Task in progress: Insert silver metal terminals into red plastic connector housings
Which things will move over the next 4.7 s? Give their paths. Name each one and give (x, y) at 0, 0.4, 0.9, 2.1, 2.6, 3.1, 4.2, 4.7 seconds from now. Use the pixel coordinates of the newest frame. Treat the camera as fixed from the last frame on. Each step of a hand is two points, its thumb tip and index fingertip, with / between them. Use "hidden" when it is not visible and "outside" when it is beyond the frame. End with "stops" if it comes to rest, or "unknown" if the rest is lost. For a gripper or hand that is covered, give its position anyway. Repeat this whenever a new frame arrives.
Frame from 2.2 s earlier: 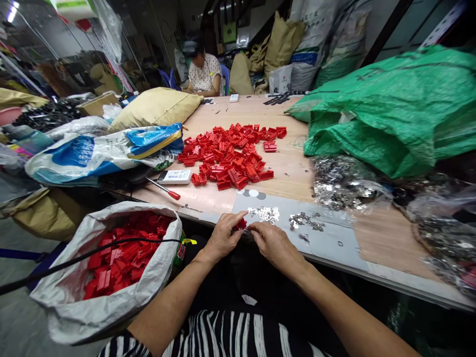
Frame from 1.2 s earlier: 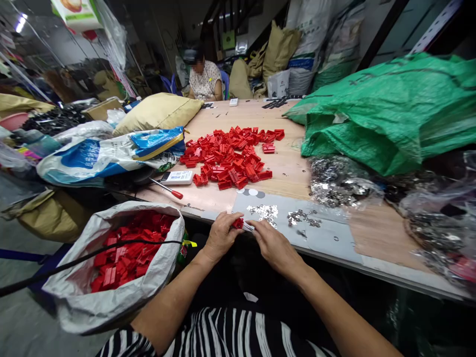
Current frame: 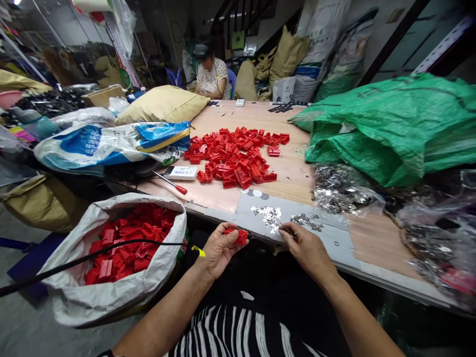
red plastic connector housing: (240, 237) (249, 248) (250, 250) (248, 239) (250, 240) (248, 247) (250, 242) (248, 239)
small yellow-handled pick tool: (286, 231) (386, 274) hidden hidden (264, 228) (261, 231) (267, 234) (272, 233)
left hand: (238, 232)/(234, 227) (253, 245)/(246, 239) (260, 255)/(250, 244) (253, 244)/(247, 230) (253, 239)/(253, 233) (252, 238)/(253, 242) (255, 247)/(256, 233) (257, 246)/(253, 235)
right hand: (281, 232)/(281, 232) (372, 263)/(369, 265) unknown

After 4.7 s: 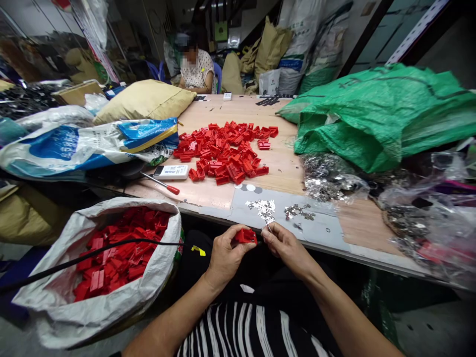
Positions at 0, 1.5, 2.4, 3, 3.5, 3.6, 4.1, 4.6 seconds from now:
red plastic connector housing: (245, 236) (243, 217) (243, 218) (233, 226) (231, 234) (232, 236) (233, 248) (210, 231)
small yellow-handled pick tool: (269, 228) hidden hidden hidden hidden hidden (248, 247) (227, 231)
left hand: (255, 243)/(251, 231) (247, 223)/(249, 211) (247, 225)/(250, 212) (227, 219)/(230, 220) (224, 224)/(232, 224) (223, 226)/(231, 225) (225, 240)/(230, 240) (207, 237)/(223, 234)
right hand: (261, 229)/(265, 238) (255, 223)/(252, 225) (252, 224)/(250, 225) (246, 235)/(238, 217) (244, 239)/(234, 227) (244, 240)/(233, 229) (236, 253)/(236, 242) (213, 236)/(217, 228)

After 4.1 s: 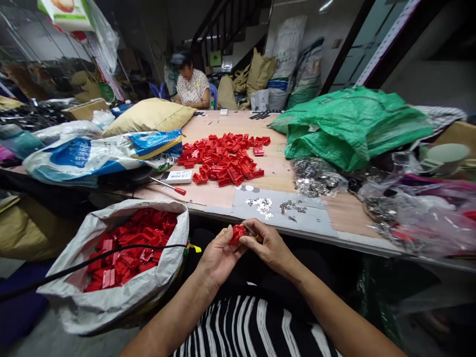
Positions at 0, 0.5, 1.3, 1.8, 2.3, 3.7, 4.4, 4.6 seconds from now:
red plastic connector housing: (238, 234) (218, 219) hidden hidden hidden hidden hidden hidden
red plastic connector housing: hidden hidden hidden (238, 215) (241, 250) (257, 249) (259, 253) (260, 253)
small yellow-handled pick tool: (251, 232) (233, 219) (243, 213) (248, 211) (293, 228) (274, 236) (270, 242) (270, 240)
left hand: (231, 228)/(235, 229) (214, 229)/(228, 227) (224, 248)/(226, 247) (231, 249)/(224, 238) (251, 255)/(247, 245) (253, 240)/(264, 235) (257, 241)/(267, 244) (256, 242)/(265, 243)
right hand: (241, 237)/(240, 230) (221, 222)/(224, 218) (236, 192)/(234, 184) (239, 211)/(238, 215) (281, 227)/(280, 227) (268, 238)/(265, 237) (269, 245)/(261, 244) (267, 244)/(263, 243)

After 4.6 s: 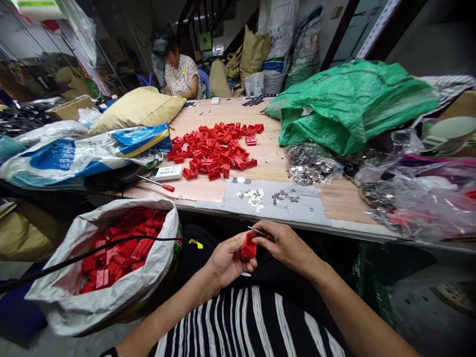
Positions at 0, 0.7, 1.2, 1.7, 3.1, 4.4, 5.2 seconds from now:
red plastic connector housing: (249, 247) (248, 257) (247, 236) (248, 243) (241, 229) (237, 214) (238, 206)
small yellow-handled pick tool: (260, 233) (261, 239) (266, 234) (262, 238) (268, 217) (259, 212) (253, 212)
left hand: (245, 235)/(256, 236) (248, 241)/(256, 233) (249, 243)/(249, 226) (251, 250)/(251, 238) (242, 232)/(239, 221) (245, 220)/(238, 206) (243, 213)/(245, 200)
right hand: (256, 237)/(253, 236) (251, 244)/(252, 242) (253, 233)/(253, 231) (253, 241)/(249, 238) (264, 215)/(263, 215) (260, 216)/(252, 210) (253, 213)/(249, 213)

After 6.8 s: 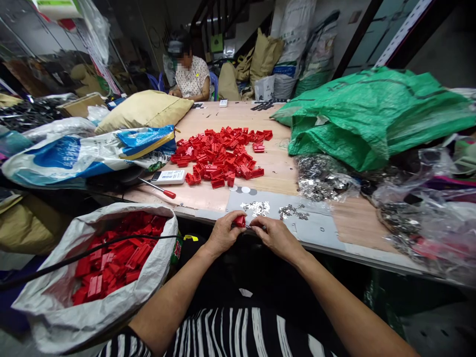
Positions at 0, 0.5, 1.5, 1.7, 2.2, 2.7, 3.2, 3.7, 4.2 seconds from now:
red plastic connector housing: (240, 220) (241, 220) (241, 233) (240, 234) (236, 236) (153, 228) hidden hidden hidden
red plastic connector housing: (231, 181) (231, 181) (231, 181) (231, 181) (231, 181) (231, 181) (231, 181) (231, 181) (226, 224)
small yellow-handled pick tool: hidden hidden hidden hidden hidden hidden hidden (236, 187) (236, 225)
left hand: (244, 228)/(246, 215) (245, 228)/(247, 215) (236, 226)/(236, 228) (233, 226)/(238, 228) (229, 228)/(230, 232) (168, 220)/(180, 207) (178, 220)/(176, 208) (202, 229)/(206, 219) (229, 233)/(221, 212)
right hand: (255, 227)/(251, 227) (254, 227)/(250, 228) (253, 241)/(243, 223) (251, 242)/(242, 227) (243, 237)/(240, 235) (174, 226)/(166, 219) (207, 213)/(205, 209) (228, 191)/(227, 184) (230, 228)/(225, 226)

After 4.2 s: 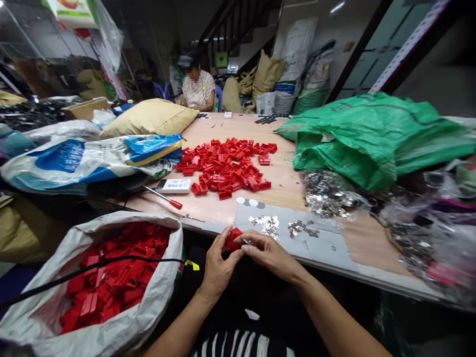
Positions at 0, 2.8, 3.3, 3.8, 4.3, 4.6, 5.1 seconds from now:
red plastic connector housing: (234, 239) hidden hidden (260, 273) (255, 267) (254, 266) (251, 255)
small yellow-handled pick tool: (248, 242) (308, 240) (308, 240) (307, 239) (314, 244) (321, 247) (321, 254)
right hand: (243, 245)/(235, 242) (300, 239)/(300, 240) (299, 239)/(299, 240) (302, 239)/(299, 238) (310, 245)/(305, 238) (314, 247)/(310, 240) (310, 250)/(309, 249)

